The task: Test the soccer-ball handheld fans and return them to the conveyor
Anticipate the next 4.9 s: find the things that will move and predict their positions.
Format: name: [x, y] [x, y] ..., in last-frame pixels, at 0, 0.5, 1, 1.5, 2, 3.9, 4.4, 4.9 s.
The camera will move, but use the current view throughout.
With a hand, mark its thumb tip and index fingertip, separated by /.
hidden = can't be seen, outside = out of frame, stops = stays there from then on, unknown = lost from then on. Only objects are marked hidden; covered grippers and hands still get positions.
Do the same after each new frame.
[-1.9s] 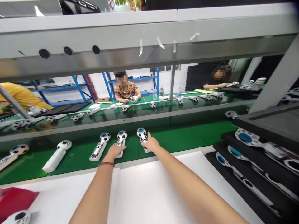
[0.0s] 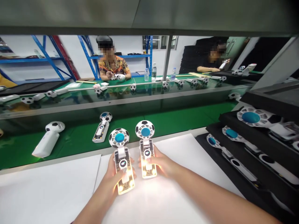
soccer-ball handheld fan: [122, 160] [123, 159] [121, 159] [121, 158] [121, 159] hidden [141, 109] [141, 109]
soccer-ball handheld fan: [147, 149] [147, 150] [145, 150] [145, 151] [143, 151] [196, 99] [195, 103] [195, 103]
soccer-ball handheld fan: [102, 127] [102, 127] [102, 127] [102, 127] [102, 127] [102, 127] [102, 127] [162, 109]
soccer-ball handheld fan: [49, 139] [49, 139] [49, 139] [49, 139] [49, 139] [49, 139] [49, 139] [127, 124]
right hand: [145, 162]/[144, 149] [145, 163]/[143, 149] [144, 163]/[142, 150] [144, 167]/[142, 150] [144, 168]/[141, 148] [179, 98]/[183, 90] [163, 111]/[167, 104] [155, 116]/[154, 115]

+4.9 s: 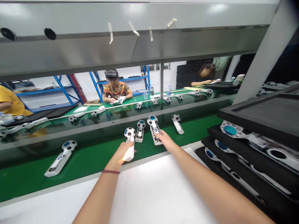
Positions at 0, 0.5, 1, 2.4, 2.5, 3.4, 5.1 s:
soccer-ball handheld fan: [155, 130] [154, 152] [146, 159] [145, 160] [145, 160] [144, 160] [155, 115]
soccer-ball handheld fan: [129, 144] [121, 165] [126, 167] [126, 168] [125, 169] [125, 169] [135, 200]
soccer-ball handheld fan: [61, 158] [61, 158] [61, 158] [61, 158] [61, 158] [61, 158] [121, 142]
left hand: [135, 140]/[132, 144] [116, 142]/[125, 145] [131, 169]/[129, 163] [130, 170]/[128, 162] [129, 170]/[128, 163] [127, 167]/[128, 162] [124, 147]/[122, 147]
right hand: [155, 133]/[155, 132] [156, 135]/[152, 136] [145, 163]/[147, 157] [146, 171]/[145, 156] [147, 171]/[145, 156] [145, 175]/[145, 156] [152, 114]/[159, 104]

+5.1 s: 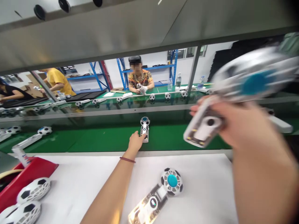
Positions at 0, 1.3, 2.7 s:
soccer-ball handheld fan: [145, 129] [169, 120] [172, 117]
left hand: [144, 134]/[142, 134] [170, 134]/[160, 122] [172, 142]/[165, 124]
right hand: [189, 104]/[198, 92] [170, 118]/[166, 97] [176, 114]/[166, 98]

